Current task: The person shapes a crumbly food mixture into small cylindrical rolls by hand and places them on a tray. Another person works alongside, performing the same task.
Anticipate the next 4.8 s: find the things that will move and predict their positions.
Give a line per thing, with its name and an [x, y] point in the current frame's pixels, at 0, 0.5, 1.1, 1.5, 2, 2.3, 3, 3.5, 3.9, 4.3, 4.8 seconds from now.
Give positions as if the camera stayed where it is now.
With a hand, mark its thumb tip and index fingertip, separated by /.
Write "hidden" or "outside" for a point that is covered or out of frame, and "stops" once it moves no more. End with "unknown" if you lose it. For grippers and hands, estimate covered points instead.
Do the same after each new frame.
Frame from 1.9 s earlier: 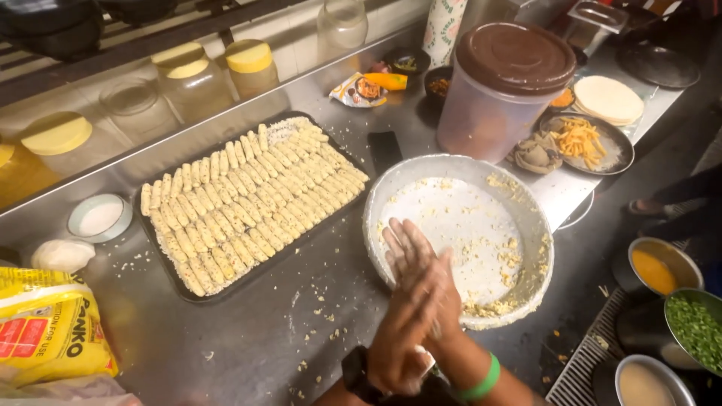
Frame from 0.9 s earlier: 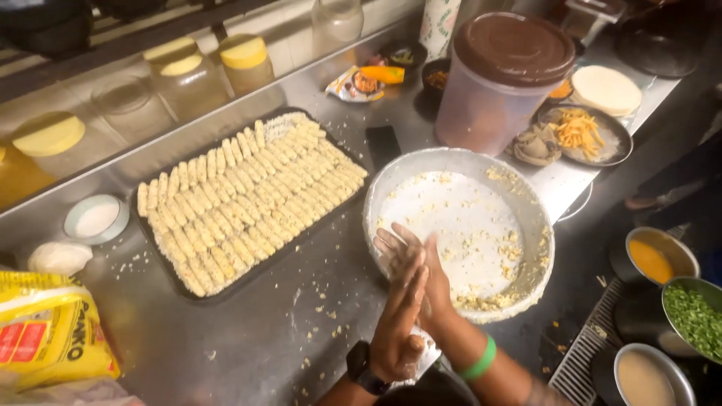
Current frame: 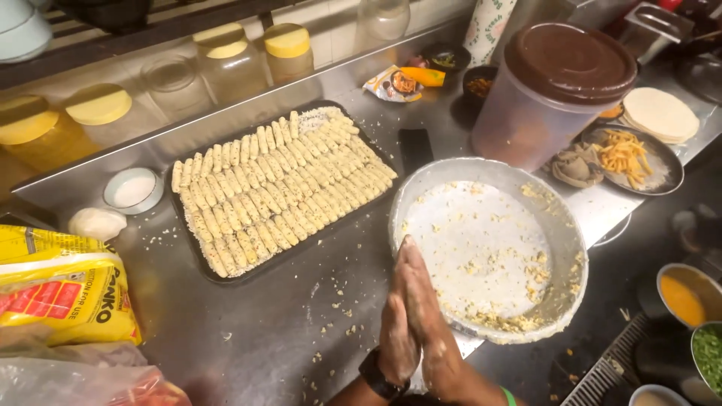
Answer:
cylindrical roll of food mixture: hidden hidden hidden [457, 277] [410, 294] hidden hidden hidden hidden hidden [407, 278]
left hand: [376, 276]/[399, 241] [406, 322]/[411, 248] [433, 342]/[444, 270] [435, 350]/[451, 280] [373, 280]/[393, 267] [378, 284]/[400, 253] [399, 318]/[407, 242] [418, 331]/[423, 247] [409, 333]/[418, 246] [414, 337]/[419, 249] [372, 265]/[389, 248]
right hand: [423, 300]/[419, 252] [422, 295]/[433, 242] [481, 266]/[447, 226] [486, 257]/[448, 221] [434, 270]/[401, 287] [436, 309]/[413, 259] [424, 327]/[416, 265] [420, 313]/[442, 246] [446, 340]/[432, 259] [423, 328]/[436, 256] [462, 270]/[411, 252]

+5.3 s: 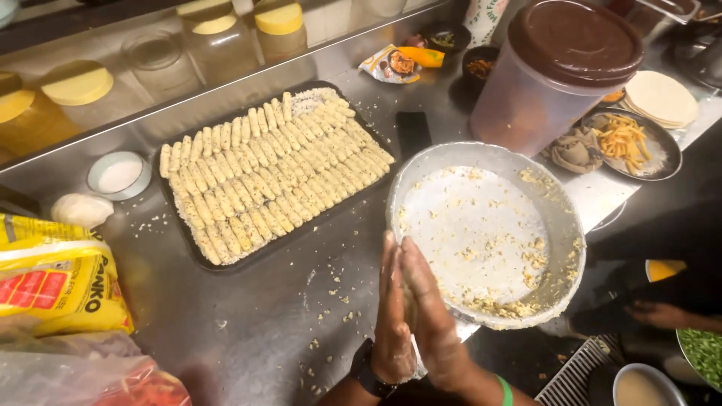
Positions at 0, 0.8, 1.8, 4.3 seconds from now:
left hand: [391, 318]/[399, 248] [385, 303]/[386, 230] [348, 272]/[302, 229] [355, 339]/[352, 325]
right hand: [451, 291]/[403, 251] [411, 319]/[405, 259] [370, 229]/[321, 238] [533, 235]/[523, 222]

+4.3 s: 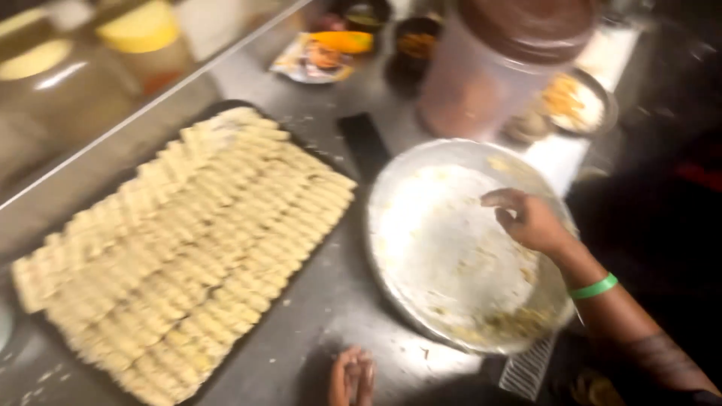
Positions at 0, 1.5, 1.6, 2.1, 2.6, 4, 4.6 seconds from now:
large round metal bowl: [472, 246] [465, 236] [466, 243] [464, 242] [473, 246] [465, 235] [452, 234]
clump of crumbly food mixture: [513, 325] [480, 323] [486, 326] [479, 320] [479, 318] [468, 325] [461, 322]
left hand: [361, 392]/[349, 372] [380, 284]/[375, 280] [381, 285]/[377, 281] [382, 284]/[377, 285] [386, 282]/[376, 279] [384, 279]/[380, 280] [373, 284]/[376, 280]
right hand: [501, 211]/[487, 200] [493, 323]/[483, 318] [494, 310]/[476, 307] [502, 291]/[491, 300] [476, 188]/[472, 170] [477, 328]/[460, 319] [465, 338]/[448, 324]

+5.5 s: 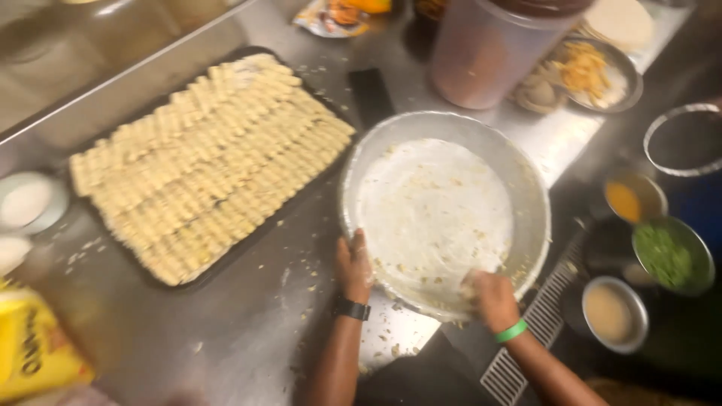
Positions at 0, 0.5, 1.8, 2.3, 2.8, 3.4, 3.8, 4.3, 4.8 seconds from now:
large round metal bowl: [444, 215] [454, 220] [461, 235] stops
clump of crumbly food mixture: [469, 292] hidden [445, 255] hidden hidden hidden hidden [474, 275] hidden
left hand: [355, 232]/[354, 236] [364, 235]/[343, 227] [477, 261]/[457, 220] [497, 251]/[501, 216] [514, 258]/[521, 217] [476, 242]/[481, 212] [477, 271]/[483, 217] [497, 307]/[502, 216] [530, 344]/[554, 247]
right hand: [478, 275]/[465, 289] [452, 300]/[457, 300] [495, 230]/[435, 233] [497, 239]/[469, 230] [506, 232]/[482, 214] [482, 246]/[450, 232] [483, 262]/[457, 263] [512, 264]/[455, 244] [547, 354]/[567, 262]

